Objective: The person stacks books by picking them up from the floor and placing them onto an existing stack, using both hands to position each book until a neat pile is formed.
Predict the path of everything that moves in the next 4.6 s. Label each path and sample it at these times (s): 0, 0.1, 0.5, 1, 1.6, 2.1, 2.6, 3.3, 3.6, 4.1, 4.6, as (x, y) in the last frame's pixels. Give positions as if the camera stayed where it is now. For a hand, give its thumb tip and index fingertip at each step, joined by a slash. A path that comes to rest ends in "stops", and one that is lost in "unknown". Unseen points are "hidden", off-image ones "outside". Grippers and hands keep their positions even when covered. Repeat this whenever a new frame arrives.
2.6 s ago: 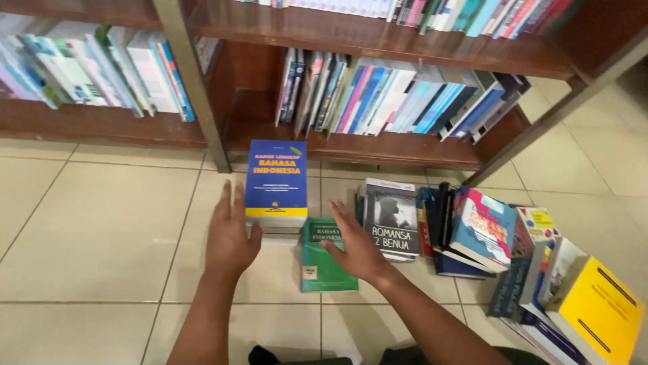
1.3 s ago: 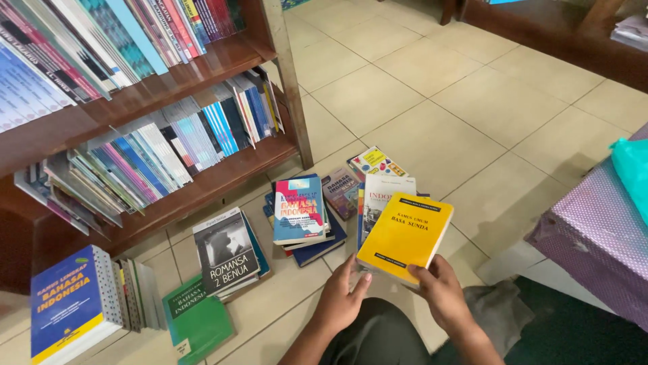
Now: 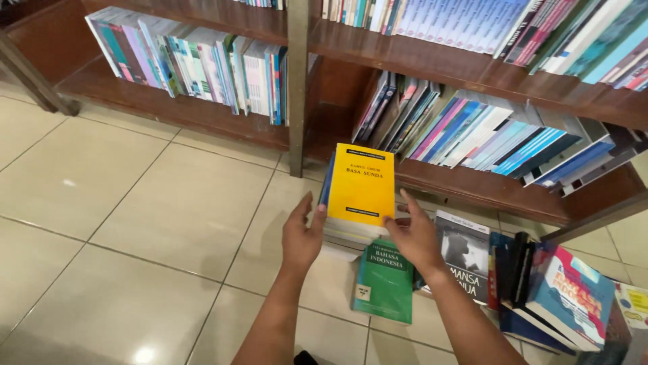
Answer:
yellow Basa Sunda dictionary: (362, 185) (363, 186) (360, 188) (359, 187) (348, 181) stops
white Indonesia book with street photo: outside outside outside outside outside outside outside outside (554, 308) (375, 189) (366, 183)
left hand: (324, 209)/(310, 197) (328, 212)/(325, 200) (328, 219)/(323, 200) (327, 226)/(321, 197) (328, 227)/(322, 193) (407, 271)/(419, 244) (470, 363)/(491, 353) outside outside/(560, 357) (359, 228)/(344, 201) (335, 215)/(332, 201)
right hand: (385, 222)/(402, 193) (369, 231)/(383, 193) (366, 239)/(379, 193) (370, 238)/(380, 194) (395, 252)/(410, 210) outside/(642, 341) outside outside outside (396, 234)/(408, 212) (383, 220)/(389, 193)

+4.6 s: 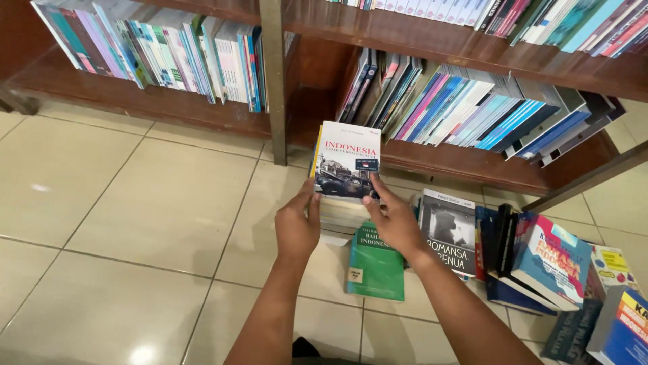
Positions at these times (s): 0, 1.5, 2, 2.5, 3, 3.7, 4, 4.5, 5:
white Indonesia book with street photo: (347, 162) (342, 164) (333, 162) (333, 162) (333, 162) (333, 162) hidden hidden hidden
pink and teal Bahasa Indonesia dictionary: (554, 260) (554, 260) (554, 260) (558, 256) (549, 269) (391, 161) (343, 153) (345, 157) (337, 156)
left hand: (317, 197)/(313, 182) (315, 204)/(307, 178) (326, 213)/(314, 180) (429, 288)/(442, 252) (432, 303)/(441, 267) (373, 212)/(341, 176) (315, 191)/(306, 173) (318, 200)/(310, 172) (328, 202)/(313, 169)
right hand: (366, 198)/(370, 170) (361, 212)/(361, 180) (392, 241)/(400, 200) (583, 286)/(582, 296) (560, 296)/(549, 293) (414, 200)/(411, 186) (359, 202)/(381, 166) (355, 207)/(365, 168) (378, 227)/(397, 182)

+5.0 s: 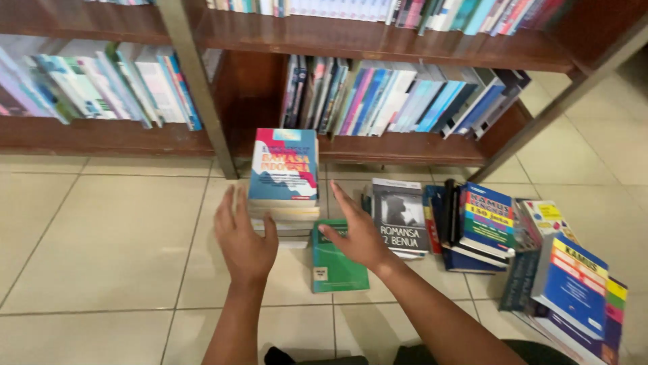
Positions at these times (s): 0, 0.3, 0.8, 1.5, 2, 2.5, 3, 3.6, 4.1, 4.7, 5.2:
striped Kamus Lengkap 150 juta dictionary: (488, 220) (488, 220) (475, 221) (480, 236) (409, 176) (286, 166) (281, 162) (238, 162) stops
blue Kamus Inggris-Indonesia dictionary with yellow and orange bands: (574, 284) (574, 284) (574, 284) (574, 284) (574, 284) (574, 284) (574, 284) (574, 284) (571, 281) (555, 286) (475, 290)
left hand: (267, 215)/(243, 187) (343, 242)/(342, 214) (359, 289)/(365, 274) (364, 285)/(367, 270) (333, 232)/(334, 212) (239, 204)/(239, 186) (239, 200)/(238, 178) (255, 213)/(218, 194) (379, 301)/(391, 283) (539, 333)/(548, 315) (467, 308)/(462, 279)
right hand: (321, 229)/(331, 183) (444, 241)/(457, 220) (494, 243)/(497, 255) (501, 264)/(495, 263) (434, 219)/(427, 211) (296, 204)/(308, 161) (289, 212)/(285, 166) (316, 242)/(327, 186) (568, 300)/(591, 293) (573, 321)/(595, 318) outside/(520, 346)

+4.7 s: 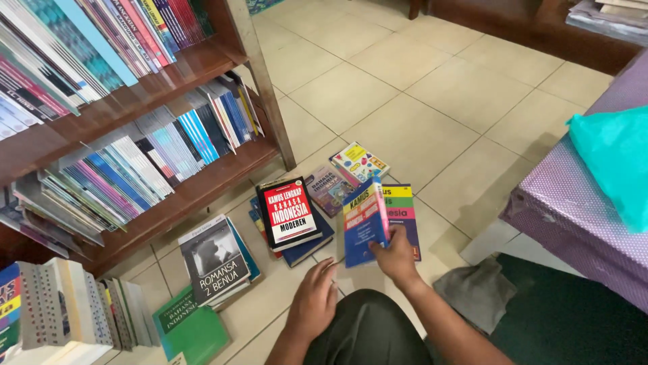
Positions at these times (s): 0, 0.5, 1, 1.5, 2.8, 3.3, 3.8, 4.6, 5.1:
blue Kamus Inggris-Indonesia dictionary with yellow and orange bands: (366, 220) (264, 294) (167, 345) outside outside stops
lilac Bahasa Inggris SLTP book: (330, 188) (330, 188) (330, 188) (330, 188) (330, 188) (330, 188) (330, 188) (314, 189) (315, 191)
white illustrated Kamus Sains Bergambar book: (360, 163) (360, 163) (360, 163) (360, 163) (360, 163) (360, 163) (360, 163) (351, 176) (348, 168)
pink and navy Kamus book: hidden hidden hidden hidden hidden hidden (317, 163) (333, 176) (334, 176)
left hand: (336, 286)/(336, 267) (251, 321)/(239, 297) outside outside outside outside/(176, 340) outside/(187, 350) (340, 186)/(332, 176) (325, 187)/(308, 176)
right hand: (375, 246)/(388, 233) (288, 362)/(272, 339) outside/(174, 341) outside outside/(68, 335) (273, 251)/(280, 230) (327, 184)/(332, 168) (364, 191)/(373, 168) (357, 184)/(371, 165)

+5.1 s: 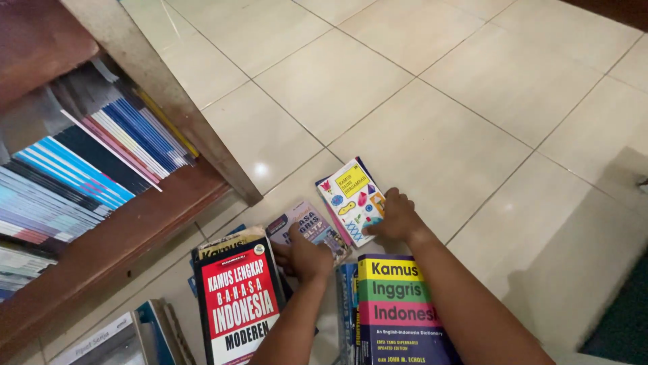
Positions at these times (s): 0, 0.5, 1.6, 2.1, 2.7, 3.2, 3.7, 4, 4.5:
lilac Bahasa Inggris SLTP book: (307, 232) (324, 225) outside outside outside outside stops
white illustrated Kamus Sains Bergambar book: (353, 201) (352, 188) (264, 347) (264, 347) (264, 347) (264, 347) (293, 306) outside hidden
pink and navy Kamus book: (334, 212) (332, 161) (213, 355) stops
left hand: (322, 240)/(297, 219) (315, 251)/(299, 223) outside unknown
right hand: (367, 233)/(387, 202) (368, 217)/(376, 192) outside unknown

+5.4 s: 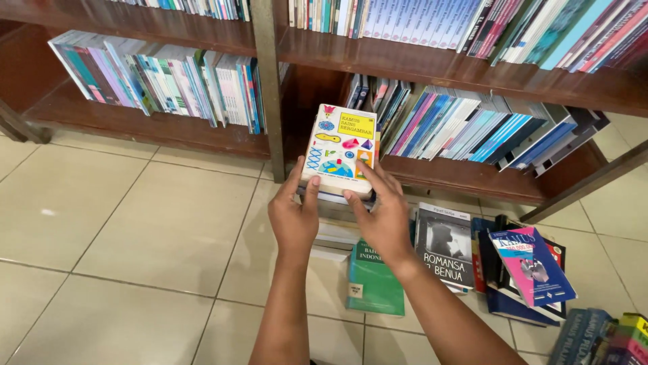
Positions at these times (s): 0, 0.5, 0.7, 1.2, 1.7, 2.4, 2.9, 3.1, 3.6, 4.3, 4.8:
black and white Romansa 2 Benua book: (444, 246) (444, 246) (444, 246) (444, 246) (433, 248) (526, 236) (532, 262) stops
dark blue Kamus Ilmiah Populer book: hidden hidden hidden hidden hidden (444, 244) (440, 245) (428, 256) (461, 233) (329, 132) (330, 136)
left hand: (318, 178)/(304, 158) (429, 242)/(435, 223) (427, 282)/(427, 252) (426, 304)/(432, 274) (422, 275)/(405, 270) (433, 276)/(416, 256) (425, 279)/(416, 270) (424, 290)/(404, 280) (458, 268)/(430, 249) (305, 184)/(287, 152) (310, 183)/(280, 149)
right hand: (346, 194)/(357, 160) (484, 290)/(494, 263) (541, 299)/(549, 282) (522, 278)/(548, 269) (456, 283)/(468, 269) (571, 269)/(572, 261) (458, 274)/(459, 270) (440, 286)/(447, 290) (468, 278)/(462, 272) (343, 185)/(358, 152) (333, 192)/(357, 149)

